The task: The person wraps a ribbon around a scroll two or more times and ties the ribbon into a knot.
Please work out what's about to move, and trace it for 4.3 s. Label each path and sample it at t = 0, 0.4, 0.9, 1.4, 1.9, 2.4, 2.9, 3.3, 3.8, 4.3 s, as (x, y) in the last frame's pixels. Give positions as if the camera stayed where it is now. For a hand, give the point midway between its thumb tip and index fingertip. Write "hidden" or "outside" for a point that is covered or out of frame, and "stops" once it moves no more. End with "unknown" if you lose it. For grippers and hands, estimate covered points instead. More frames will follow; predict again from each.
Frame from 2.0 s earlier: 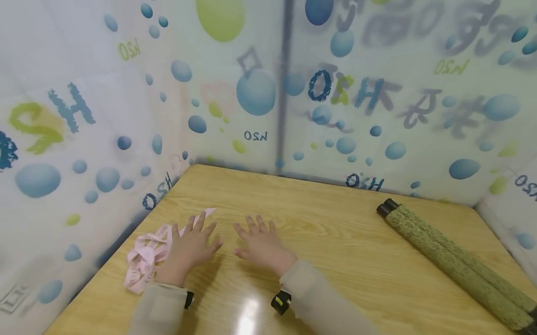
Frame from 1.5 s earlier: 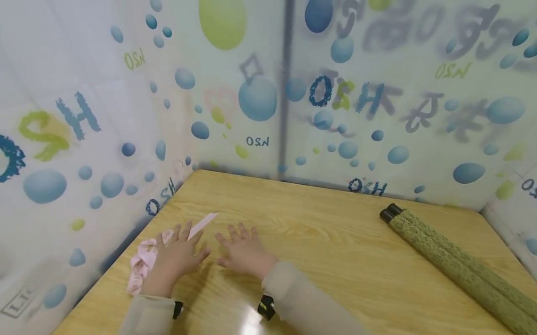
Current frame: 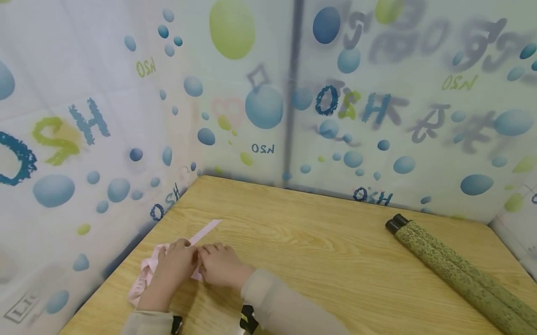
pink ribbon: (152, 264) (166, 257) (208, 252) (221, 258) (228, 253) (233, 253) (241, 251) (246, 255) (258, 256) (274, 259)
left hand: (191, 260) (201, 256) (208, 253) (214, 256) (220, 255) (220, 258) (222, 258) (223, 259) (221, 258) (217, 259)
right hand: (194, 258) (203, 252) (207, 246) (225, 249) (235, 248) (243, 248) (266, 242) (286, 241) (306, 244) (334, 254)

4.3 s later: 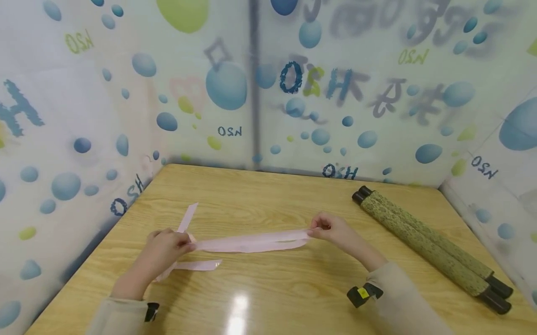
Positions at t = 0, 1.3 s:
pink ribbon: (243, 244) (260, 251)
left hand: (188, 251) (161, 258)
right hand: (305, 231) (375, 246)

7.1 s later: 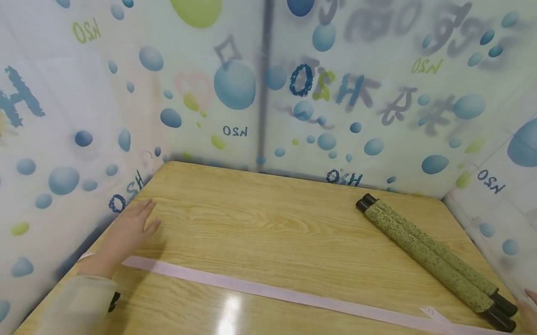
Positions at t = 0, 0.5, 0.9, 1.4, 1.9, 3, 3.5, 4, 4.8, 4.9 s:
green patterned scroll with black ends: (428, 254) (428, 254) (428, 254) (428, 254) (428, 254) (428, 254) (422, 250) (416, 247) (375, 241) (370, 239)
left hand: (153, 212) (218, 209) (258, 212) (295, 208) (325, 211) (381, 238) (390, 247) (380, 255) (358, 236) (354, 234)

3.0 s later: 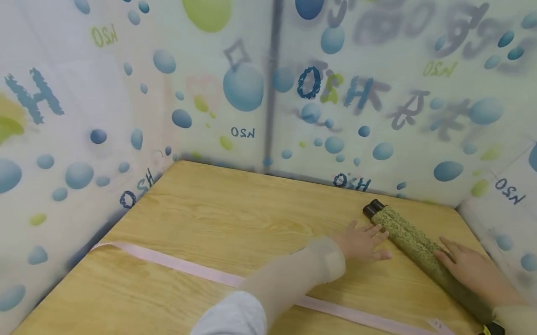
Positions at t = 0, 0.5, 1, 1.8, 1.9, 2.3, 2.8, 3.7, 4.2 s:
green patterned scroll with black ends: (432, 260) (428, 258) (424, 256) (380, 248) (375, 246) (358, 244) (344, 242) (327, 256) (320, 279)
left hand: (387, 245) (397, 254) (386, 263) (363, 242) (359, 239) (345, 233) (332, 231) (314, 248) (310, 269)

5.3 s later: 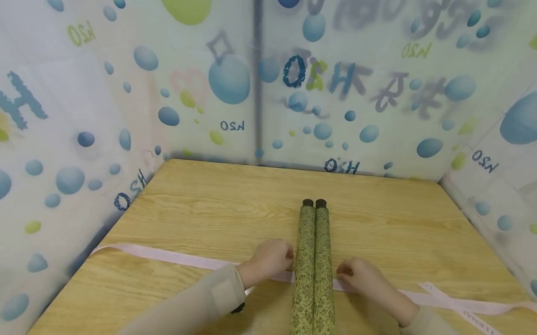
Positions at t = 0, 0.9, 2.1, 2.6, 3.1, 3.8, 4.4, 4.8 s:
pink ribbon: (288, 277) (288, 277) (289, 260) (338, 258) (339, 254) (340, 259) (342, 259) (337, 235)
green patterned scroll with black ends: (314, 274) (314, 275) (315, 253) stops
left hand: (288, 260) (296, 272) (298, 252) (290, 258) (276, 246) (258, 238) (267, 217) (272, 214)
right hand: (332, 275) (324, 269) (322, 251) (330, 260) (342, 250) (358, 249) (354, 239) (338, 227)

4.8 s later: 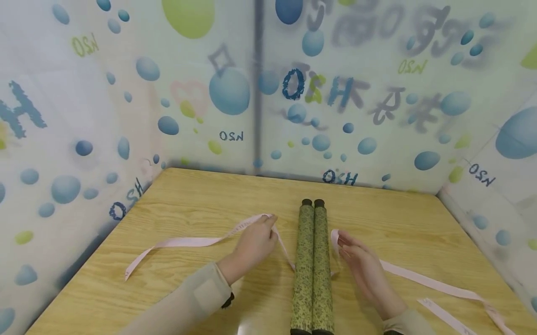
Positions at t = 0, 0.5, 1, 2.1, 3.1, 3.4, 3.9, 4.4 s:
pink ribbon: (336, 247) (335, 241) (338, 231) (334, 225) (319, 221) (319, 221) (317, 220) (314, 220)
left hand: (270, 224) (294, 210) (298, 197) (336, 206) (319, 203) (318, 203) (316, 203) (311, 203)
right hand: (336, 238) (339, 220) (344, 203) (330, 186) (330, 191) (334, 191) (332, 189) (331, 202)

